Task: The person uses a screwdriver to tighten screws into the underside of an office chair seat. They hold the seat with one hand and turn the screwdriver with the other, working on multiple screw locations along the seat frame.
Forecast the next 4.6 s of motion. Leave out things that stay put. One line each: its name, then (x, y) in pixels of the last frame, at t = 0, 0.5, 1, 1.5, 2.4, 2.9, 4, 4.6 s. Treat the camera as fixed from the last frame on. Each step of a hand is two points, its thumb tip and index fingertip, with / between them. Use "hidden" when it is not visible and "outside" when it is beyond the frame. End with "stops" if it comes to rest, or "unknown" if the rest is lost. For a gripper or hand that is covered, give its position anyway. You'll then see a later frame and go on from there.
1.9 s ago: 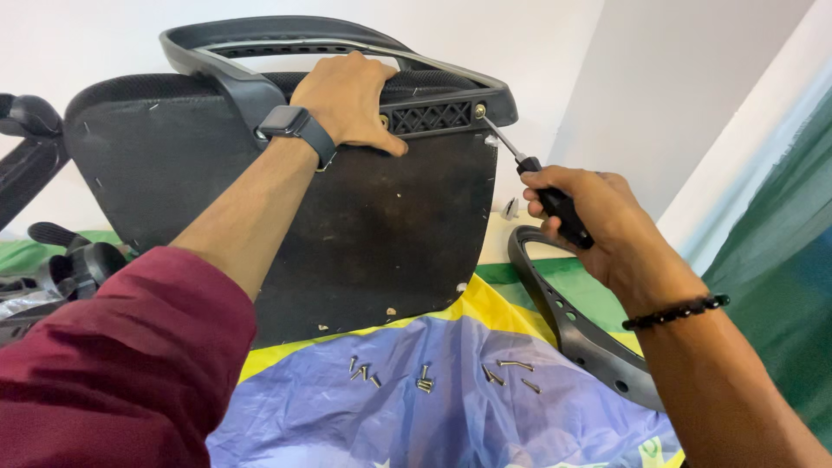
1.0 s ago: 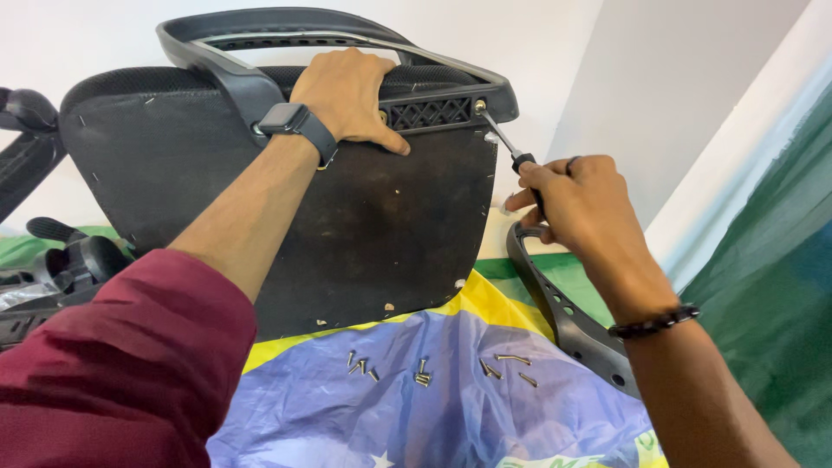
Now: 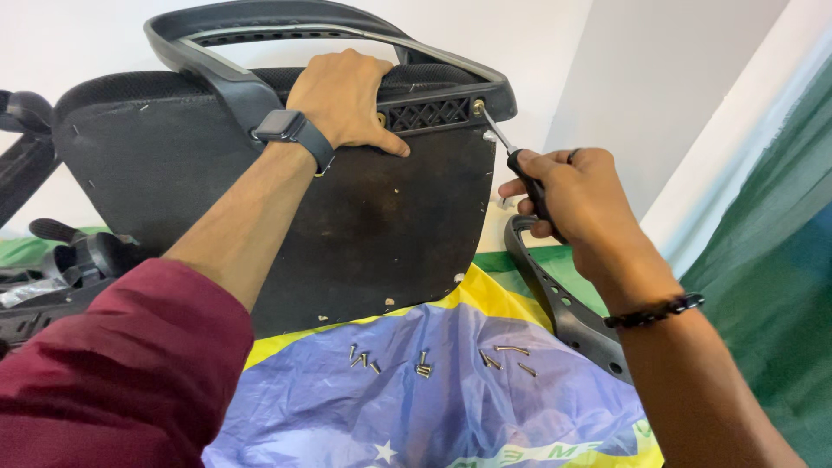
right hand: (527, 155)/(516, 177) (526, 165)/(520, 184) (540, 158)/(502, 169) (528, 165)/(522, 185) (527, 157)/(525, 176) (529, 156)/(539, 177) (537, 150)/(524, 172) (521, 152)/(495, 177)

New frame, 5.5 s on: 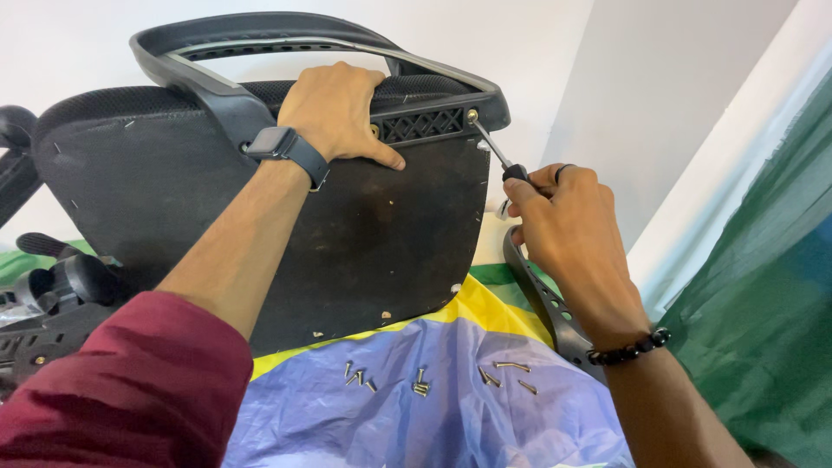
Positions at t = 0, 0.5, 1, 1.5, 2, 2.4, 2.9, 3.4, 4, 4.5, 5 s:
left hand: (397, 167)/(367, 96) (396, 168)/(362, 102) (398, 168)/(366, 104) (396, 166)/(365, 105) (396, 167)/(361, 105) (399, 169)/(363, 99) (399, 170)/(363, 105) (400, 170)/(359, 112) (397, 166)/(357, 112) (399, 168)/(359, 114) (400, 167)/(367, 98)
right hand: (513, 183)/(519, 198) (531, 167)/(519, 182) (513, 177)/(518, 209) (506, 173)/(513, 186) (512, 169)/(520, 188) (527, 161)/(519, 175) (519, 152)/(516, 185) (532, 167)/(511, 180) (516, 156)/(507, 176) (535, 167)/(517, 174) (526, 166)/(508, 190)

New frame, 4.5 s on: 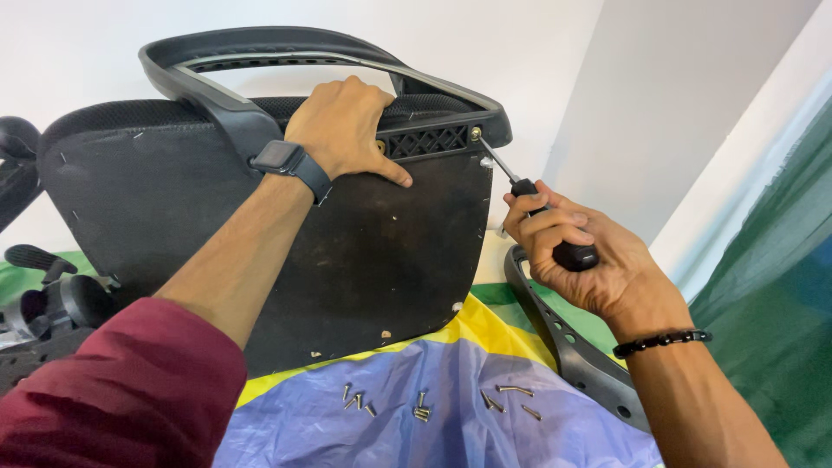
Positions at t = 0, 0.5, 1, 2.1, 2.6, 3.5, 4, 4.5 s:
left hand: (406, 187)/(367, 132) (407, 186)/(375, 116) (406, 187)/(374, 111) (404, 187)/(373, 117) (406, 185)/(365, 129) (406, 182)/(377, 113) (406, 184)/(374, 115) (406, 184)/(369, 126)
right hand: (545, 190)/(528, 197) (537, 189)/(518, 212) (535, 183)/(518, 212) (533, 180)/(524, 216) (538, 179)/(508, 212) (524, 173)/(520, 211) (528, 175)/(518, 210) (532, 171)/(518, 210)

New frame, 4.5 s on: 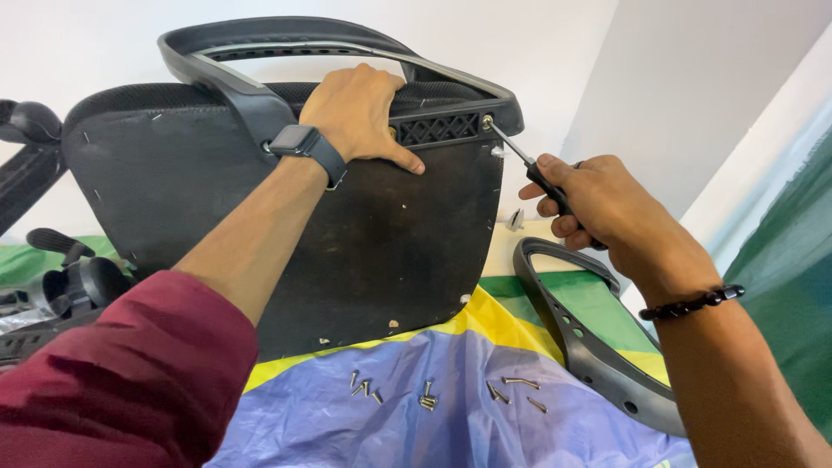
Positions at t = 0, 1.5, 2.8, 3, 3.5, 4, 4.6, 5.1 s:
black-handled screwdriver: (541, 179) (542, 187) (545, 386) (521, 380) (517, 359) (430, 130) (302, 100) (323, 97)
black chair seat: (313, 229) (313, 231) (301, 227) (301, 227) (288, 220) (300, 228) (273, 223) (285, 225)
black loop armrest: (361, 51) (354, 47) (351, 82) (347, 81) (329, 79) (343, 89) (301, 69) (302, 74)
metal screw: (487, 121) (487, 122) (469, 117) stops
metal screw: (501, 395) (501, 395) (501, 395) (501, 395) (489, 373) (353, 159) (210, 129) (236, 135)
left hand: (416, 173)/(380, 115) (418, 176)/(376, 120) (310, 155)/(292, 80) (280, 162)/(262, 83) (272, 190)/(169, 39) (276, 184)/(179, 58) (271, 171)/(104, 35) (284, 162)/(149, 54)
right hand: (545, 160)/(529, 201) (549, 164)/(515, 205) (516, 411)/(540, 406) (501, 406)/(518, 392) (492, 373)/(508, 376) (370, 168)/(411, 166) (230, 127)/(272, 125) (247, 125)/(304, 124)

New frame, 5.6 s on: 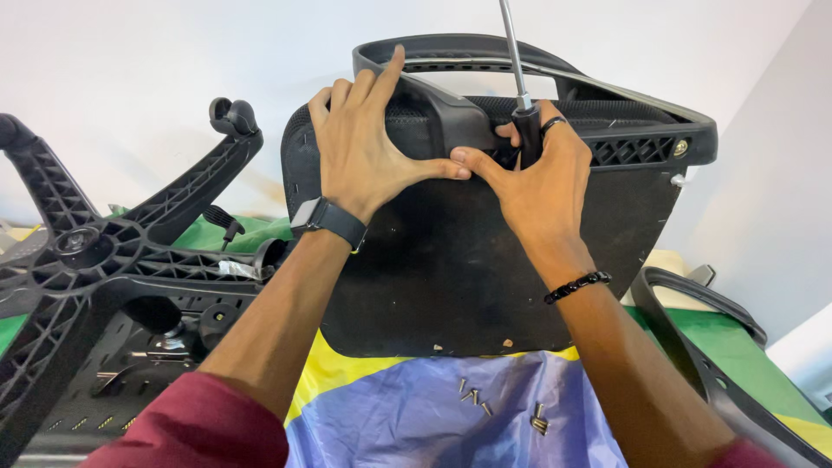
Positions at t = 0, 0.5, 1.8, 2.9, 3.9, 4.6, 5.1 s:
black-handled screwdriver: (525, 109) (510, 118) (491, 99) (492, 122) (503, 124) (540, 150) (555, 243)
black chair seat: (468, 234) (469, 236) (467, 233) (465, 236) (465, 238) (454, 242) (455, 248)
black loop armrest: (533, 95) (539, 94) (527, 81) (520, 83) (516, 88) (507, 95) (512, 106)
metal screw: (458, 155) (460, 157) (459, 136) (462, 140) (459, 147) (465, 151) (465, 151)
left hand: (470, 184)/(395, 47) (471, 197)/(379, 51) (476, 175)/(407, 88) (473, 181)/(403, 93) (469, 172)/(394, 103) (468, 163)/(396, 106) (475, 170)/(405, 119)
right hand: (455, 152)/(511, 141) (454, 162)/(517, 161) (461, 139)/(498, 111) (464, 148)/(499, 123) (467, 149)/(503, 128) (503, 179)/(538, 166) (555, 263)/(570, 267)

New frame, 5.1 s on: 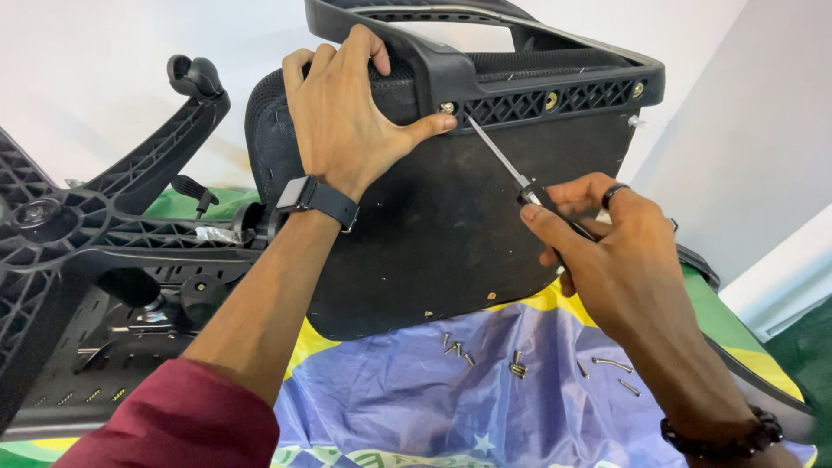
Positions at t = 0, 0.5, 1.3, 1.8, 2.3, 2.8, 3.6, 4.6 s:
black-handled screwdriver: (532, 195) (529, 177) (526, 167) (520, 172) (521, 166) (519, 173) (519, 180) (533, 175)
black loop armrest: (487, 58) (479, 57) (476, 56) (476, 56) (474, 54) (471, 54) (470, 59) (470, 61)
right hand: (532, 214)/(545, 218) (522, 198)/(544, 174) (521, 188)/(541, 161) (521, 175)/(536, 178) (518, 182)/(536, 177) (507, 196)/(535, 187) (523, 170)/(523, 205) (536, 190)/(551, 186)

